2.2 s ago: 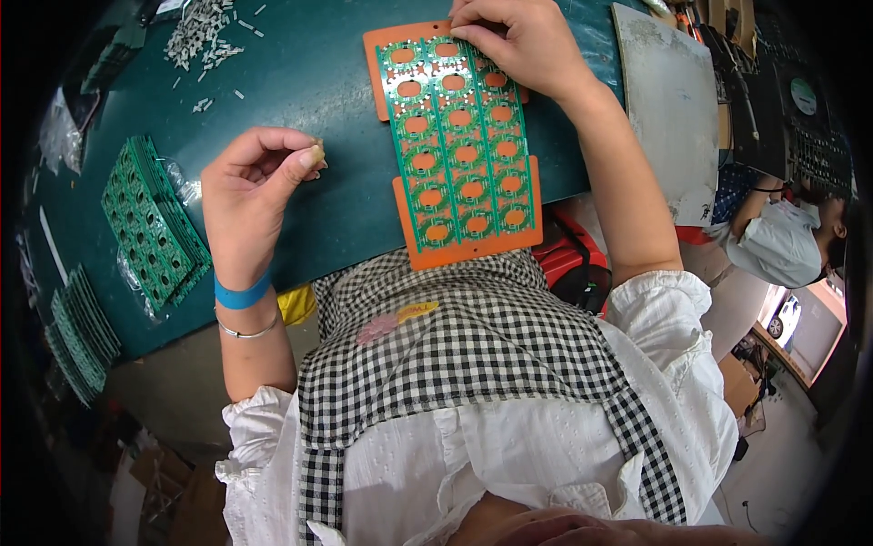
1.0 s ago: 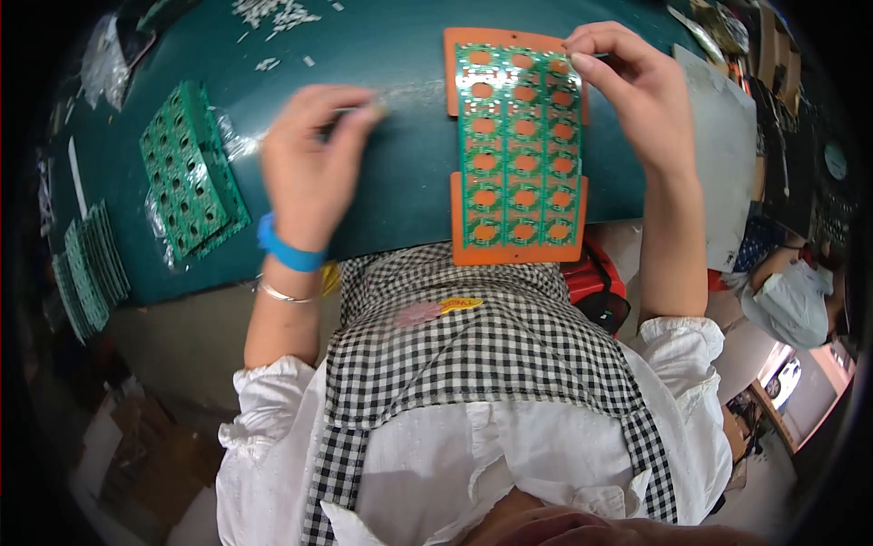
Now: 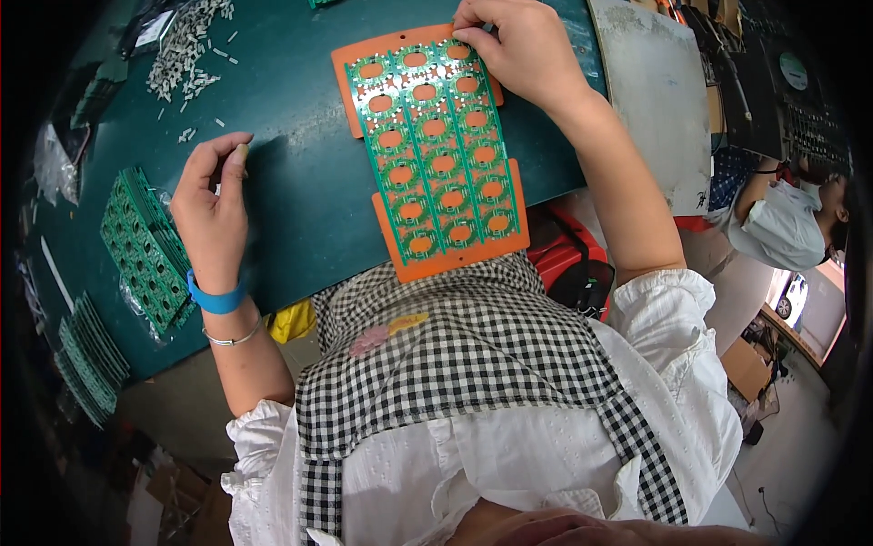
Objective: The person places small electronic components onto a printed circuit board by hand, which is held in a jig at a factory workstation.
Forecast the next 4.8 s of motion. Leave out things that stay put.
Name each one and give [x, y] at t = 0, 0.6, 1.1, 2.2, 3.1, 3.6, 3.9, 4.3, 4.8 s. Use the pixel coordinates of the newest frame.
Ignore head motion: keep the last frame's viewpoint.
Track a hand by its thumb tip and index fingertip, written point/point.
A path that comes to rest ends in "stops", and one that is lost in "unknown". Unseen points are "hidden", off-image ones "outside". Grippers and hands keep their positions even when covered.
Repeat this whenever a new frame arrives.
left hand: [242, 151]/[244, 141] [306, 140]/[308, 134] [328, 139]/[325, 133] [339, 140]/[338, 131] [254, 50]/[233, 26] [270, 97]/[263, 85] [264, 93]/[258, 86] [281, 92]/[268, 92] [281, 88]/[272, 89]
right hand: [465, 30]/[469, 28] [469, 31]/[473, 29] [470, 30]/[474, 28] [466, 28]/[471, 25] [478, 51]/[480, 51] [486, 60]/[490, 56] [482, 59]/[486, 55] [482, 59]/[485, 54] [481, 68]/[483, 55]

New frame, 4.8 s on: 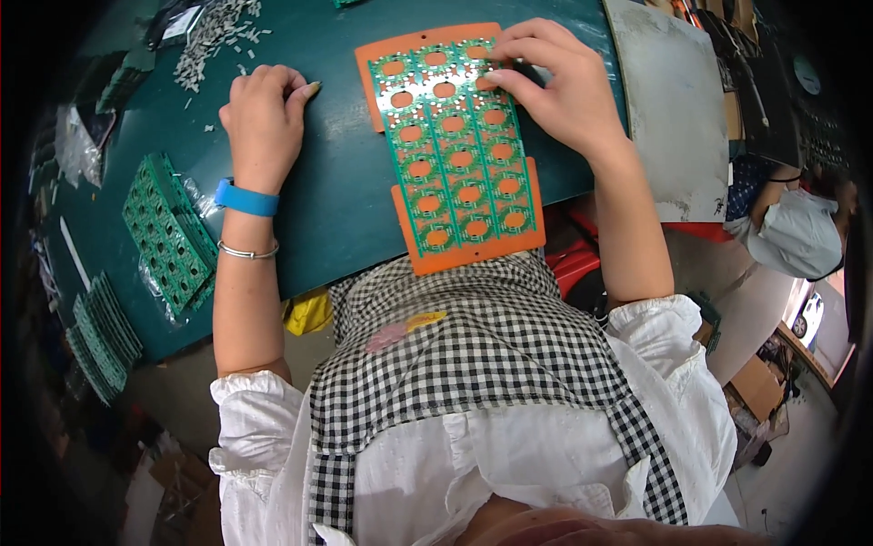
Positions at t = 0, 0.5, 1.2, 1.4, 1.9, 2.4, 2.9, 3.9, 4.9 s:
left hand: [305, 86]/[296, 87] [322, 83]/[317, 84] [438, 158]/[434, 126] [326, 102]/[293, 77] [258, 93]/[261, 77] [258, 95]/[270, 96] [373, 110]/[387, 108] [413, 123]/[429, 113] [375, 135]/[389, 124]
right hand: [498, 70]/[499, 58] [486, 76]/[484, 63] [468, 161]/[465, 152] [518, 96]/[521, 91] [513, 92]/[518, 87] [509, 94]/[515, 89] [493, 105]/[492, 91] [439, 136]/[448, 121] [522, 120]/[530, 120]

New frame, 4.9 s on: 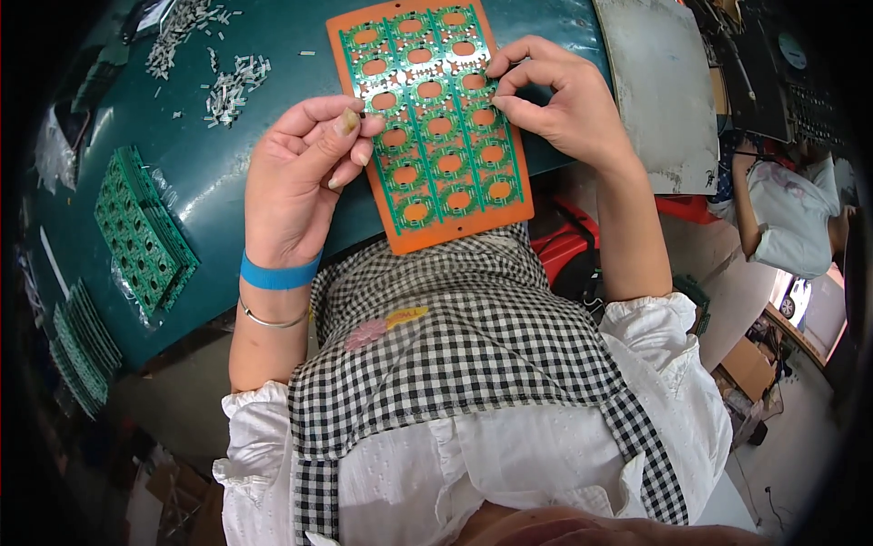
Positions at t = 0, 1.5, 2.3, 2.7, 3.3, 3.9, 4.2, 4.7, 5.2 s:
left hand: [344, 115]/[360, 104] [436, 160]/[448, 162] [390, 144]/[408, 161] [407, 152]/[409, 169] [443, 172]/[444, 176] [367, 64]/[367, 50] [365, 63]/[368, 52] [297, 97]/[311, 83] [450, 245]/[467, 241]
right hand: [503, 100]/[512, 99] [465, 167]/[475, 159] [509, 119]/[516, 117] [502, 120]/[510, 115] [464, 183]/[475, 169] [517, 153]/[522, 152] [519, 155]/[521, 153] [513, 159]/[512, 149] outside/[455, 3]

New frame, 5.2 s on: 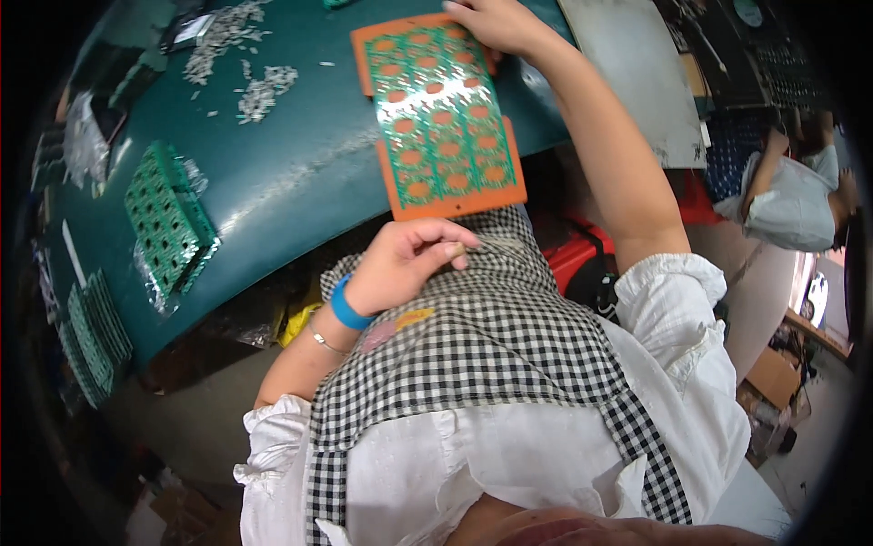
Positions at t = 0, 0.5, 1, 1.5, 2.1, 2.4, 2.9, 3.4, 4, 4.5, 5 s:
green circuit board in orange jig: [438, 115] [527, 92] [454, 129] stops
left hand: [460, 247]/[476, 243] [388, 187]/[405, 172] [394, 132]/[394, 98] [392, 128]/[392, 99] [342, 73]/[332, 75] [326, 67]/[321, 64] [325, 55]/[345, 41] [351, 81]/[357, 74] [344, 78]/[349, 49] [326, 74]/[345, 60] [338, 69]/[365, 64]
right hand: [448, 11]/[461, 18] [640, 100]/[622, 108] [471, 277]/[462, 264] [431, 111]/[433, 100] [433, 48]/[444, 45] [428, 47]/[438, 43] [420, 45]/[424, 35] [410, 52]/[413, 38] [419, 55]/[422, 46] [430, 71]/[437, 66] [422, 73]/[426, 63]

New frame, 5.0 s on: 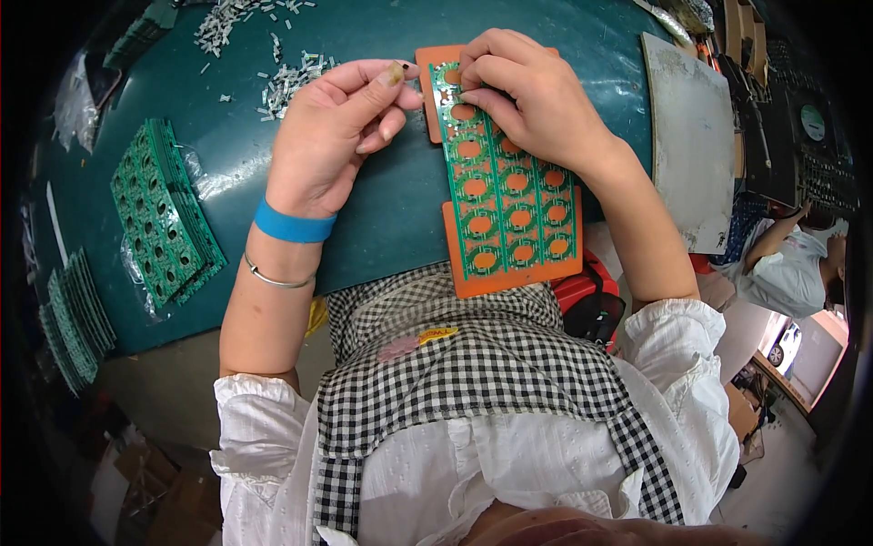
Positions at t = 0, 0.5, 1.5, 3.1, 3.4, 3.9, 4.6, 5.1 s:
left hand: [391, 72]/[417, 70] [394, 67]/[415, 72] [420, 96]/[433, 65] [402, 77]/[413, 66] [406, 89]/[413, 73] [420, 94]/[422, 68] [398, 77]/[414, 61] [399, 77]/[417, 64]
right hand: [473, 91]/[480, 83] [477, 87]/[488, 82] [446, 100]/[442, 79] [482, 117]/[482, 110] [478, 120]/[473, 108] [452, 107]/[449, 90] [494, 128]/[502, 125] [485, 156]/[492, 148]

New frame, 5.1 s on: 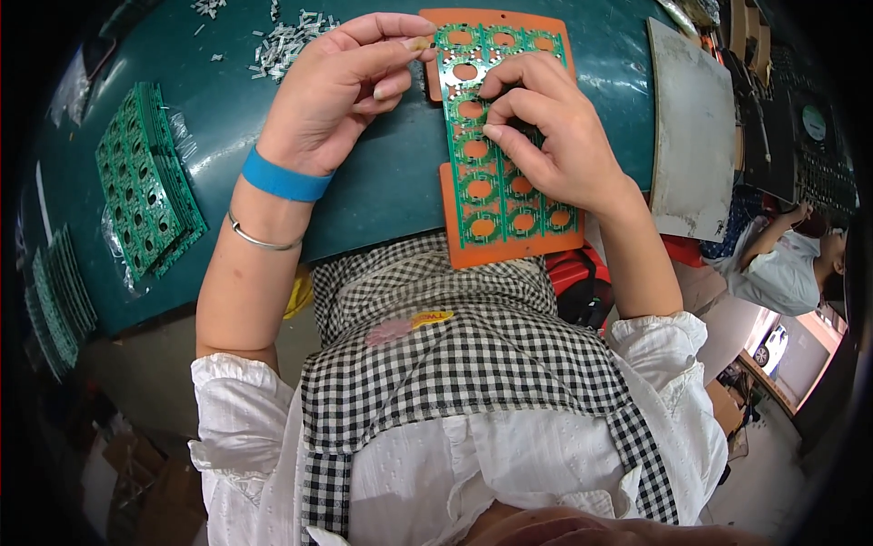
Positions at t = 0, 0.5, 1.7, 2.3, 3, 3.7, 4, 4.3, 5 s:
left hand: [415, 43]/[433, 33] [422, 43]/[450, 27] [434, 57]/[445, 42] [410, 37]/outside [398, 24]/[421, 17] [426, 41]/[444, 53] [416, 38]/[444, 42] [422, 39]/[448, 44] [472, 146]/[497, 141]
right hand: [497, 131]/[505, 123] [487, 130]/[496, 118] [487, 131]/[489, 108] [500, 165]/[512, 158] [488, 167]/[497, 155] [495, 165]/[499, 152] [493, 164]/[504, 157] [490, 163]/[499, 154] [496, 135]/[508, 127]

